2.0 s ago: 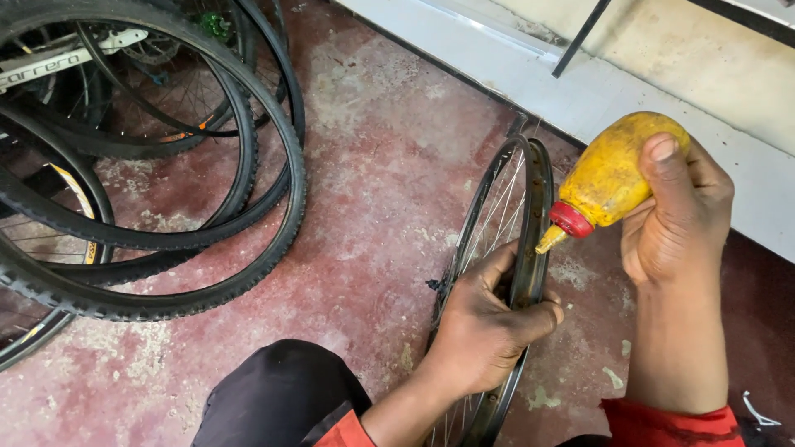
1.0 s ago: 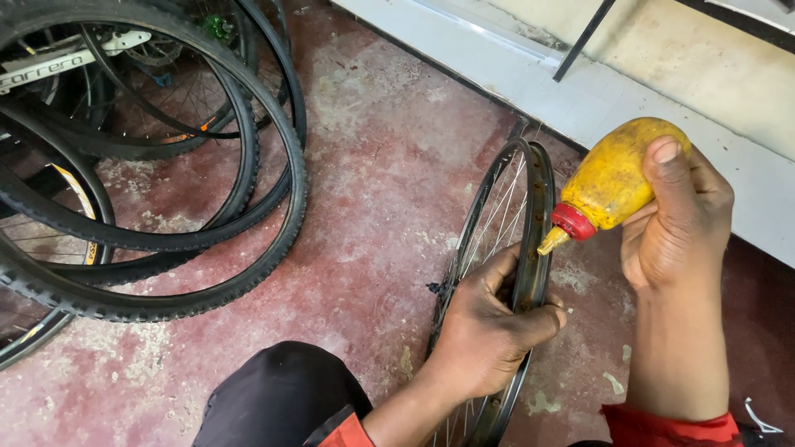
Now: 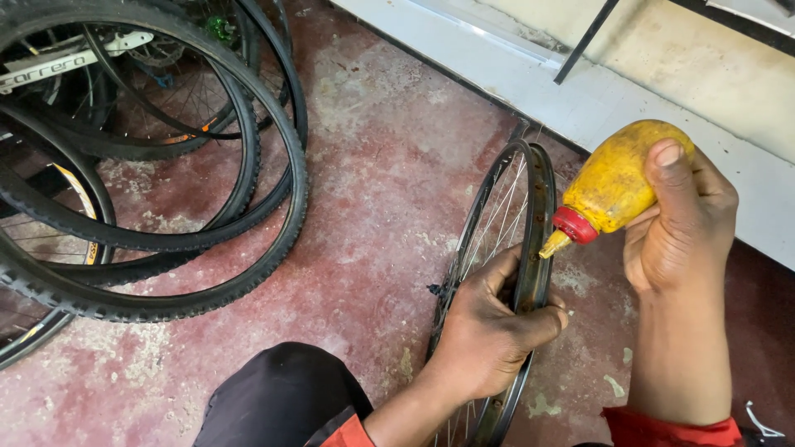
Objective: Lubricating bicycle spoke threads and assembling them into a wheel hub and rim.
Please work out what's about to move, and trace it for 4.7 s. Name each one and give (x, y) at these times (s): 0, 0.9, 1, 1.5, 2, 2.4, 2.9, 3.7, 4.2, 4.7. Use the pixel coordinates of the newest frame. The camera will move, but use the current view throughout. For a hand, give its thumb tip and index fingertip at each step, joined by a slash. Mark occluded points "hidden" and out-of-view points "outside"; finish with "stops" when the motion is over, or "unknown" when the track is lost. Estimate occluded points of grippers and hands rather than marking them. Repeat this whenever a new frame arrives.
left hand: (563, 313)/(559, 285) (568, 317)/(563, 270) (568, 324)/(554, 294) (553, 330)/(549, 285) (575, 317)/(557, 253) (566, 313)/(560, 257) (570, 313)/(537, 238) (564, 310)/(513, 217) (568, 314)/(542, 242) (571, 312)/(550, 249)
right hand: (664, 153)/(650, 149) (674, 145)/(653, 153) (685, 138)/(650, 139) (675, 136)/(628, 148) (686, 155)/(642, 146) (672, 158)/(638, 155) (675, 148)/(664, 186) (653, 156)/(628, 148) stops

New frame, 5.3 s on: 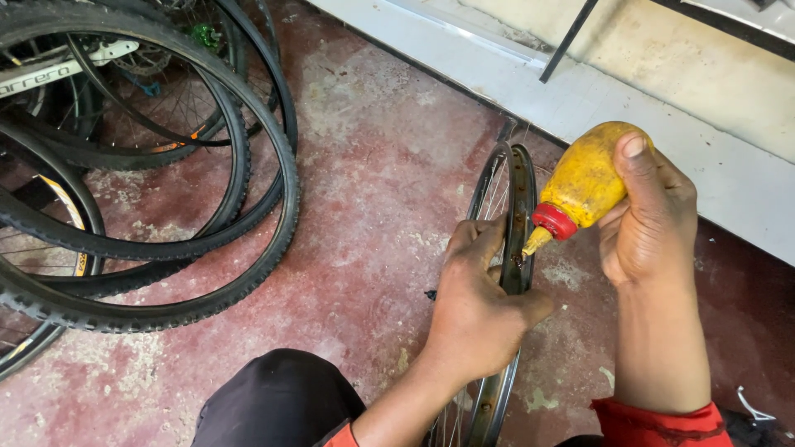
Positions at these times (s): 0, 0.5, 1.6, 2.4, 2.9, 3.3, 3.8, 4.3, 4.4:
left hand: (552, 297)/(535, 233) (563, 306)/(494, 224) (534, 293)/(518, 248) (541, 291)/(527, 244) (537, 293)/(523, 249) (549, 289)/(527, 247) stops
right hand: (629, 144)/(608, 140) (651, 131)/(613, 134) (640, 134)/(618, 146) (638, 137)/(615, 151) (637, 137)/(615, 150) stops

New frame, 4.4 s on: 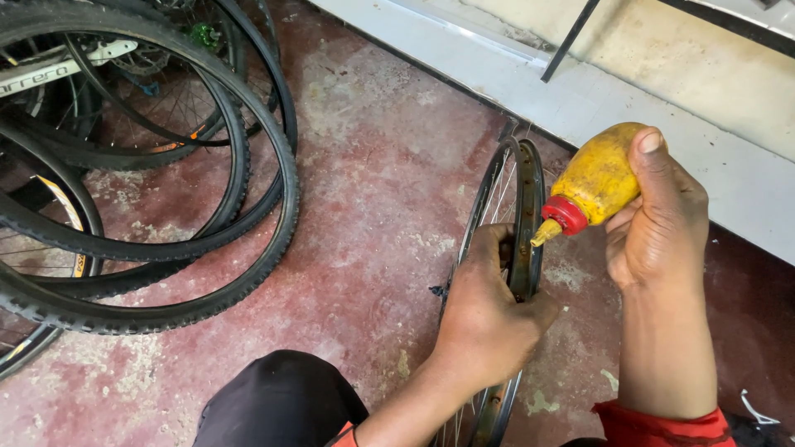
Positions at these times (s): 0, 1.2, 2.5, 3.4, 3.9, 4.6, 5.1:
yellow squeeze bottle with red cap: (599, 180) (597, 181) (600, 180) (600, 181) (602, 181) (620, 180) (610, 188)
left hand: (546, 295)/(530, 249) (544, 297)/(527, 249) (548, 297)/(529, 247) (549, 297)/(530, 249) (548, 295)/(531, 252) (553, 306)/(554, 276) (548, 300)/(558, 241)
right hand: (645, 138)/(624, 147) (644, 141)/(624, 150) (649, 138)/(627, 146) (648, 139)/(628, 147) (653, 136)/(627, 139) (690, 134)/(649, 141) (664, 141)/(636, 152)

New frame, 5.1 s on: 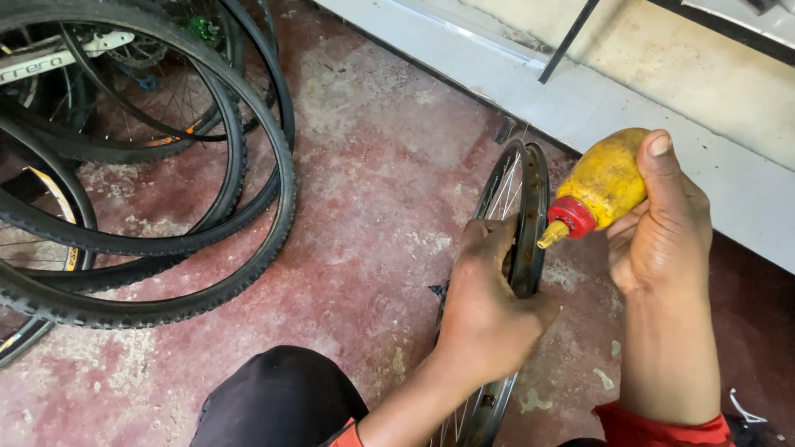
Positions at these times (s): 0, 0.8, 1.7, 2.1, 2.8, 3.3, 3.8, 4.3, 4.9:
left hand: (540, 295)/(550, 237) (536, 295)/(543, 249) (535, 296)/(545, 241) (532, 298)/(546, 245) (540, 296)/(543, 240) (559, 315)/(519, 224) (546, 322)/(539, 280) (543, 313)/(533, 290) (538, 313)/(532, 284)
right hand: (655, 139)/(628, 150) (649, 141)/(626, 159) (651, 144)/(628, 164) (654, 144)/(634, 169) (651, 145)/(629, 160) (667, 139)/(634, 143) (678, 135)/(642, 138) (666, 136)/(634, 144) (652, 144)/(631, 158)

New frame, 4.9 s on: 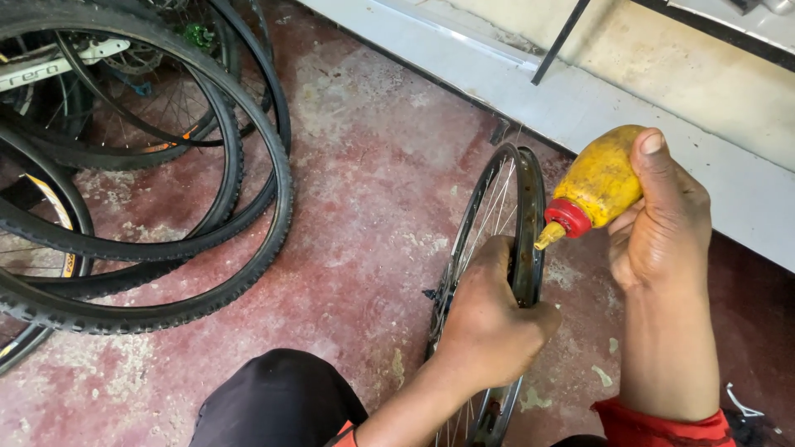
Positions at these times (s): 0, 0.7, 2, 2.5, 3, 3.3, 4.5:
spoked bicycle wheel without tire: (486, 299) (485, 300) (485, 300) (485, 307) (495, 286) stops
left hand: (539, 310)/(533, 281) (537, 310)/(529, 284) (555, 313)/(528, 292) (556, 305)/(521, 302) (555, 295)/(548, 278) (543, 293)/(544, 270) (544, 296)/(535, 284)
right hand: (647, 141)/(627, 156) (649, 139)/(628, 158) (651, 135)/(612, 147) (669, 131)/(623, 146) (665, 132)/(627, 145) (665, 136)/(634, 152) (647, 140)/(624, 153)

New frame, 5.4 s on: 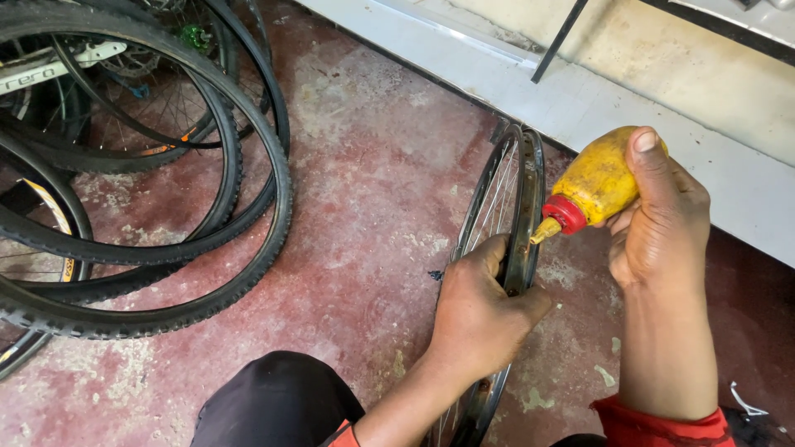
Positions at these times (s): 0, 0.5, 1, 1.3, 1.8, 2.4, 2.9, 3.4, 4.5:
left hand: (536, 295)/(531, 282) (541, 296)/(533, 277) (539, 297)/(532, 280) (541, 298)/(528, 284) (540, 299)/(534, 284) (539, 301)/(533, 286) (541, 299)/(533, 287) (544, 311)/(532, 284) (546, 296)/(529, 283)

